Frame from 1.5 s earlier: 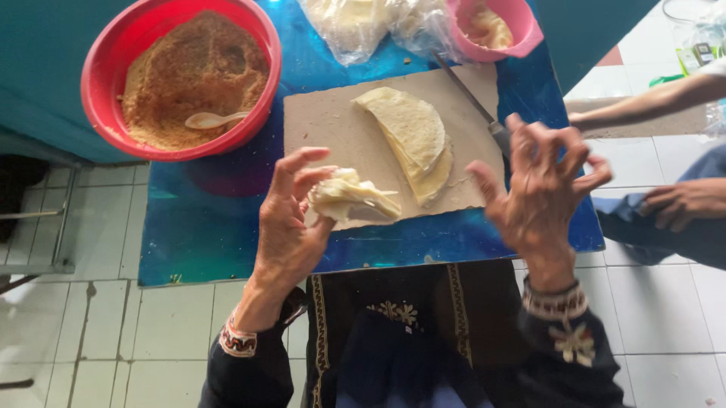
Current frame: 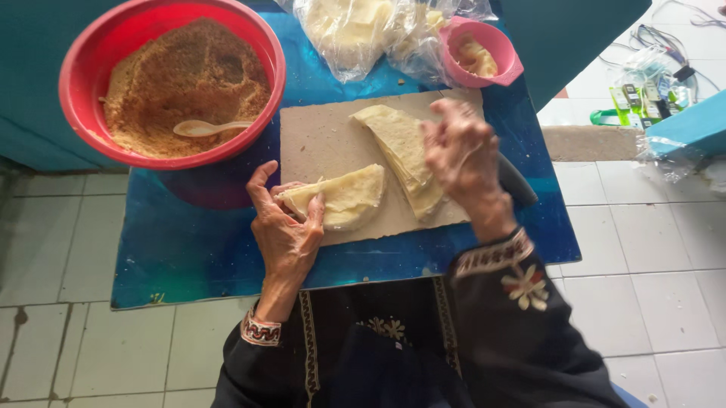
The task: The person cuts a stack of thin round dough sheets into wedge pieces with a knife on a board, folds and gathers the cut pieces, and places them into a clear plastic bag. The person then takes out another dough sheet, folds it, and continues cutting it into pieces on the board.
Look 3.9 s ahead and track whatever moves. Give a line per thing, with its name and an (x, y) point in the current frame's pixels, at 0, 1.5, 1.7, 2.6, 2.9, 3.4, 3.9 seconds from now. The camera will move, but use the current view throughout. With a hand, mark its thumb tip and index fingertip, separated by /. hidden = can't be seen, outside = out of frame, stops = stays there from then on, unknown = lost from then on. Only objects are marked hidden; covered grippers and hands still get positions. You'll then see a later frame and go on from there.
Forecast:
right hand: (424, 129)/(432, 110) (427, 183)/(425, 171) (435, 155)/(436, 152) (422, 141)/(426, 141) (419, 164)/(417, 160) (413, 184)/(416, 167) (421, 182)/(417, 173)

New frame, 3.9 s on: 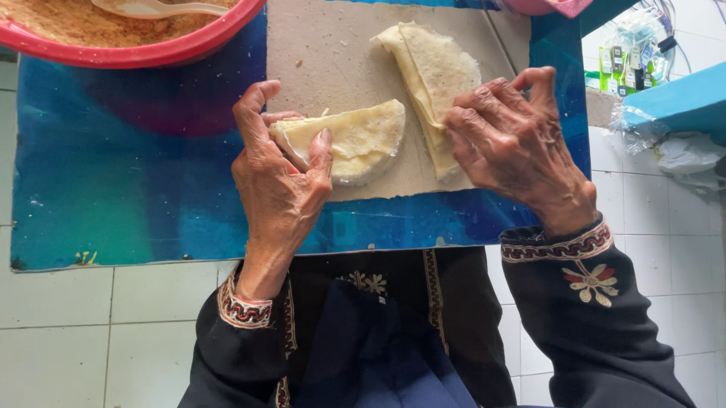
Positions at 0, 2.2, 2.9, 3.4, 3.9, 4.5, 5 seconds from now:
larger stack of half-round dough sheets: (437, 91) (439, 98) (447, 102) (440, 103) (449, 113) (447, 115) (459, 100)
right hand: (451, 130)/(449, 117) (483, 73)/(479, 68) (509, 81)/(507, 68) (481, 97)/(478, 95) (472, 95)/(470, 76) (448, 54)/(444, 54) (432, 167)/(443, 137)

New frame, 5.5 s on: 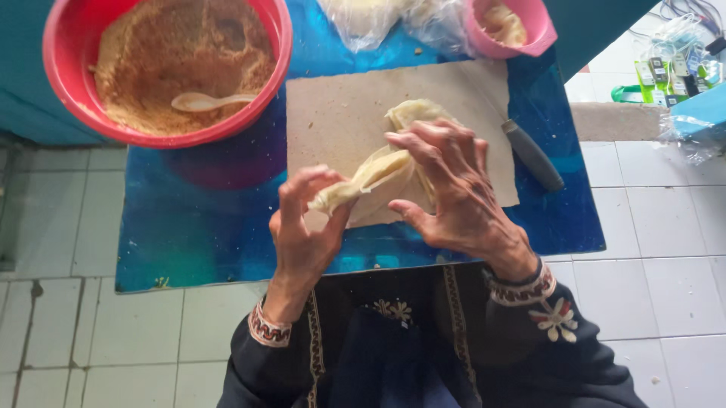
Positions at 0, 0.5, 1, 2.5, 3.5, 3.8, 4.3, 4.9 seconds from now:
knife with dark handle: (509, 127) (509, 127) hidden (405, 224) (396, 222) (394, 219) (400, 219) (405, 226)
smaller stack of half-round dough sheets: (365, 185) (359, 199) (357, 184) (359, 184) (366, 182) (368, 178) (375, 178) (376, 181)
left hand: (353, 194)/(318, 165) (338, 202)/(288, 169) (337, 199)/(283, 151) (309, 191)/(270, 157) (362, 208)/(347, 179) (361, 208)/(351, 184) (366, 206)/(353, 182) (366, 204)/(356, 181)
right hand: (392, 212)/(387, 143) (388, 192)/(381, 166) (463, 144)/(469, 108) (420, 262)/(414, 215) (419, 268)/(407, 224) (416, 263)/(403, 220) (421, 266)/(409, 223) (426, 272)/(414, 227)

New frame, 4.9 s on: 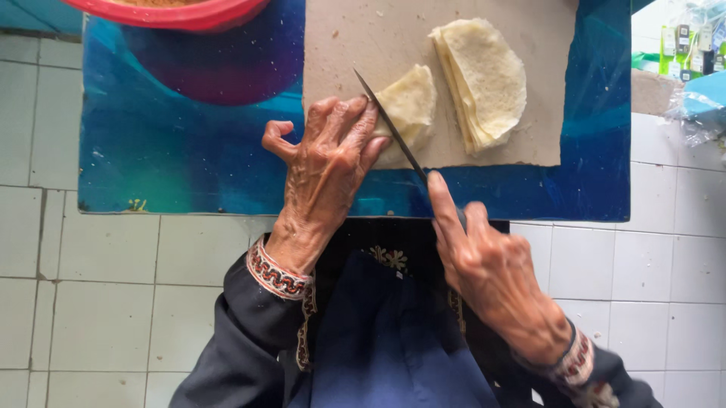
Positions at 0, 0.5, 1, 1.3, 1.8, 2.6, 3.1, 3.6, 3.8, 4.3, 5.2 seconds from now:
knife with dark handle: (419, 170) (429, 188) (436, 208) (425, 185) (516, 243) (604, 48) (596, 51) (591, 53) (589, 53) (582, 55) (580, 55)
smaller stack of half-round dough sheets: (392, 113) (395, 115) (394, 114) (393, 111) (389, 111) (381, 110) (378, 111) (392, 113) (391, 110) (387, 110) (382, 72)
left hand: (380, 139)/(373, 109) (381, 137)/(374, 104) (381, 138)/(374, 105) (381, 136)/(374, 102) (380, 135)/(364, 87) (351, 129)/(342, 96) (361, 118)/(353, 85) (389, 97)/(377, 88) (414, 96)/(401, 64) (402, 104)/(384, 73) (395, 57)/(374, 33)
right hand: (438, 223)/(436, 172) (441, 234)/(440, 184) (462, 267)/(459, 221) (454, 248)/(446, 197) (543, 302)/(552, 255) (576, 83)/(579, 72) (572, 83)/(574, 74) (567, 83)/(572, 74) stops

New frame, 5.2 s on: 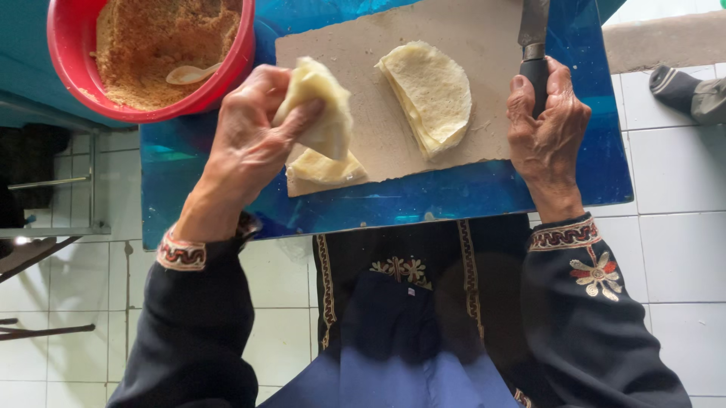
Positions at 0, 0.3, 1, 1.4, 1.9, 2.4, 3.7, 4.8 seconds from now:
knife with dark handle: (533, 45) (533, 44) (533, 47) (532, 48) (531, 49) (530, 47) (505, 41) (488, 47)
smaller stack of half-round dough sheets: (318, 116) (305, 144) (329, 167) (332, 165) (332, 164) (315, 168) (323, 23) (323, 23)
left hand: (322, 103)/(311, 86) (301, 132)/(301, 116) (329, 182)/(338, 144) (336, 178)/(329, 124) (340, 181)/(318, 137) (320, 172)/(299, 142) (447, 153)/(425, 89) (436, 128)/(411, 99)
right hand: (520, 78)/(531, 68) (521, 78)/(529, 70) (523, 80)/(527, 72) (522, 81)/(526, 73) (521, 82)/(526, 71) (520, 80)/(526, 70) (502, 83)/(520, 35) (421, 75)/(437, 49)

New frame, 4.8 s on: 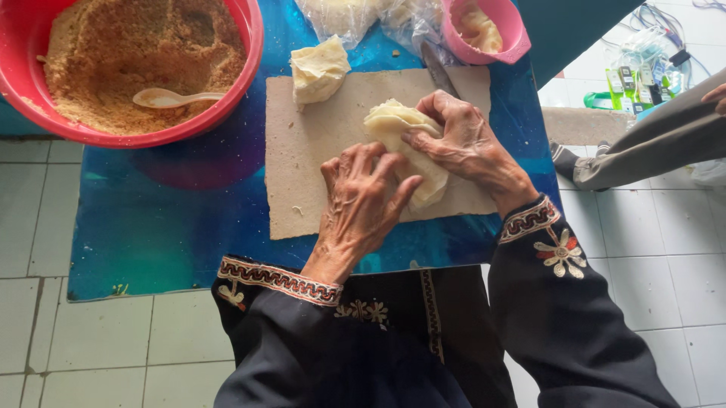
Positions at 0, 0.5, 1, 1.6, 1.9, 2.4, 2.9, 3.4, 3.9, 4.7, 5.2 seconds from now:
knife with dark handle: (445, 86) (445, 86) (445, 86) (445, 86) (445, 86) (445, 86) (445, 86) (445, 86) (445, 86) (456, 123) (472, 125)
larger stack of half-round dough sheets: (408, 150) (415, 166) (407, 184) (370, 197) (363, 188) stops
left hand: (419, 184)/(397, 156) (406, 187)/(396, 155) (372, 213)/(390, 192) (354, 199)/(348, 162) (348, 184)/(340, 155) (345, 185)/(341, 163) (342, 175)/(334, 164) (342, 171)/(345, 157) (346, 182)/(341, 148) (351, 184)/(337, 161) (348, 192)/(344, 151)
right hand: (407, 135)/(419, 115) (428, 153)/(443, 114) (409, 221)/(431, 126) (393, 190)/(403, 157) (387, 182)/(392, 141) (390, 196)/(393, 182) (395, 188)/(398, 160) (375, 226)/(369, 199) (386, 205)/(394, 165) (463, 165)/(472, 128) (461, 164)/(476, 126)

